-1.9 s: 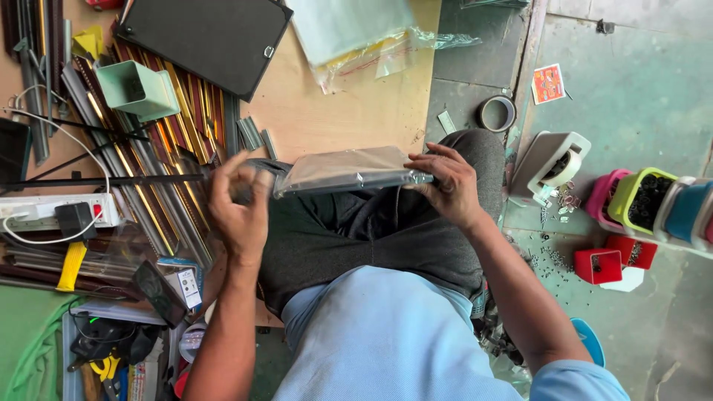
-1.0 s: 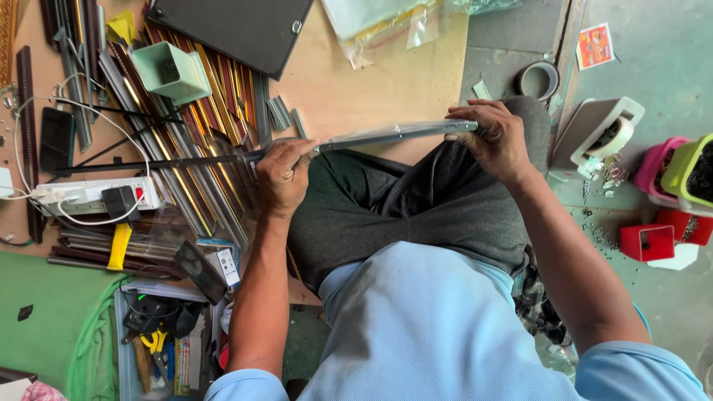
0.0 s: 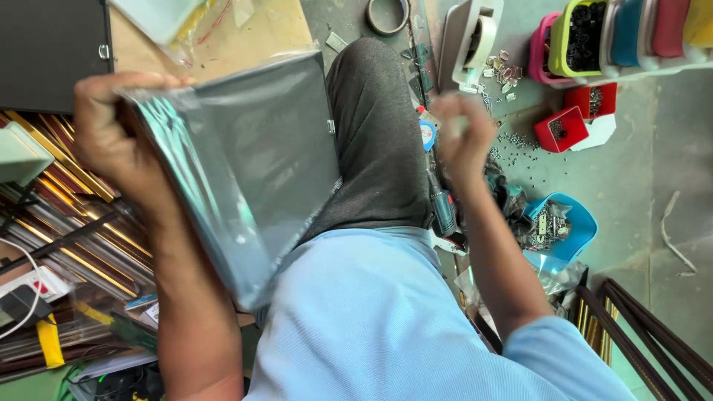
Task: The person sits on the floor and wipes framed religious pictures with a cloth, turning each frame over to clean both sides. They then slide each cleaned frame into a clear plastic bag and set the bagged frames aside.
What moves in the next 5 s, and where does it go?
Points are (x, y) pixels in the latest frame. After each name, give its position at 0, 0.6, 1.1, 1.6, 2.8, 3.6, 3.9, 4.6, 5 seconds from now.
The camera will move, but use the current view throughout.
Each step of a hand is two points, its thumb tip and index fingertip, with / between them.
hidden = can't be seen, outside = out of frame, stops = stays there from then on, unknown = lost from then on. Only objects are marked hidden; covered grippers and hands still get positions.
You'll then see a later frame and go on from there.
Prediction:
black picture frame in clear plastic bag: (243, 167) (249, 154) (246, 157) (249, 161) (256, 177) (258, 167) (247, 146) (246, 155) (217, 165)
left hand: (167, 78)/(152, 80) (167, 56)/(145, 59) (162, 62)/(141, 68) (173, 76)/(161, 70) (171, 84)/(187, 79) (161, 56)/(169, 61) (163, 40)/(154, 58) (164, 43)/(172, 61) (115, 92)/(126, 103)
right hand: (451, 100)/(443, 105) (480, 82)/(475, 91) (468, 112)/(474, 117) (314, 102)/(315, 111) (223, 128)/(257, 134) (241, 119)/(286, 126) (506, 58)/(501, 62) (480, 81)/(482, 90) (453, 99)/(458, 101)

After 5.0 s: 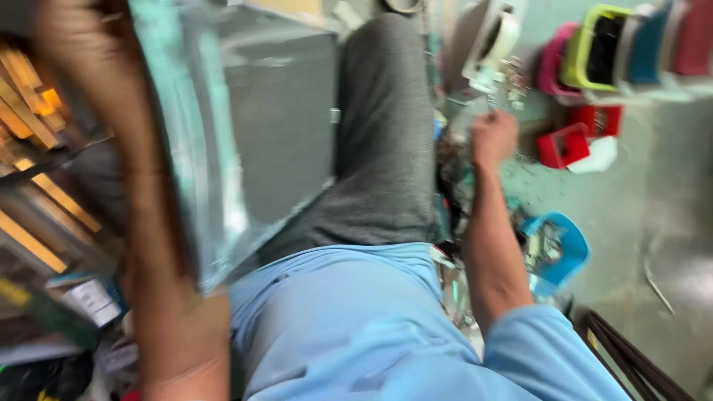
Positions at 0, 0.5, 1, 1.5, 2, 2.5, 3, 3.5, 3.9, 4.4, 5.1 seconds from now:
black picture frame in clear plastic bag: (245, 128) (246, 130) (229, 129) (173, 158) (168, 260) (236, 240) (209, 242) (222, 244) (220, 236) (249, 228) (244, 227)
left hand: (152, 17)/(160, 33) (95, 210)/(98, 211) (95, 276)/(95, 275) (141, 262)/(130, 253) (310, 302)/(320, 284) (352, 250)/(344, 212) (337, 236)/(338, 227) (345, 231)/(328, 235) (346, 238)/(328, 238) (340, 267)/(351, 257) (359, 251)/(363, 216)
right hand: (487, 116)/(490, 119) (211, 256)/(230, 258) (190, 245)/(221, 246) (202, 267)/(238, 249) (337, 276)/(333, 240) (370, 235)/(365, 219) (383, 235)/(398, 221) (390, 219)/(403, 228) (385, 273)/(381, 272) (387, 274)/(392, 256) (371, 245)/(395, 218)

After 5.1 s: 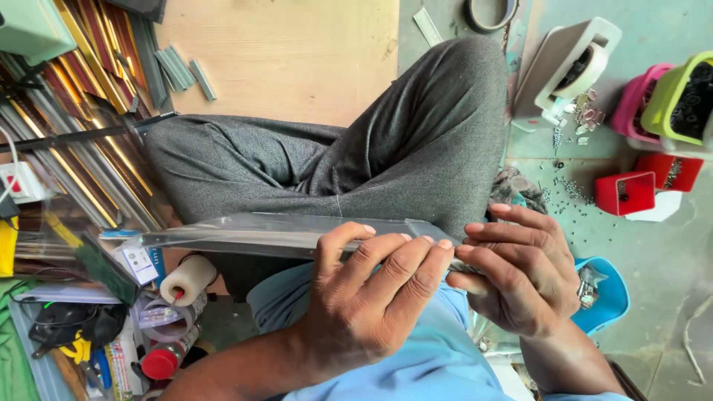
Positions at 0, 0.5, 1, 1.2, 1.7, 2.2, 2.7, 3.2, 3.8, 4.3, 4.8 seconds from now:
black picture frame in clear plastic bag: (306, 235) (314, 161) (319, 173) (331, 172) (320, 178) (307, 187) (280, 186) (287, 183) (299, 183) (291, 177) (304, 190)
left hand: (430, 279)/(441, 243) (428, 230)/(437, 215) (396, 235)/(402, 228) (392, 241)/(399, 236) (382, 245)/(388, 241) (384, 250)/(386, 251) (365, 255)/(363, 252) (372, 265)/(369, 233) (384, 268)/(394, 260) (395, 239)/(390, 225) (193, 129)/(150, 92)
right hand: (440, 271)/(468, 246) (429, 242)/(462, 223) (576, 117)/(574, 110) (567, 110)/(562, 107) (545, 118)/(535, 126) (533, 119)/(519, 138) (383, 268)/(408, 257) (390, 270)/(418, 262) (415, 256)/(439, 230) (420, 279)/(429, 221) (398, 269)/(419, 254)

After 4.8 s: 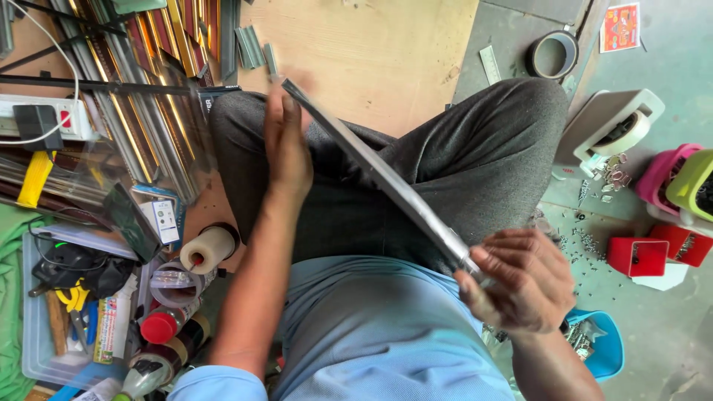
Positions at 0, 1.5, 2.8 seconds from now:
black picture frame in clear plastic bag: (381, 178) (449, 157) (420, 175)
left hand: (295, 107)/(259, 71) (401, 37)/(416, 49) (373, 56)/(398, 66)
right hand: (458, 262)/(480, 253) (621, 171)/(612, 175) (342, 158)/(366, 157)

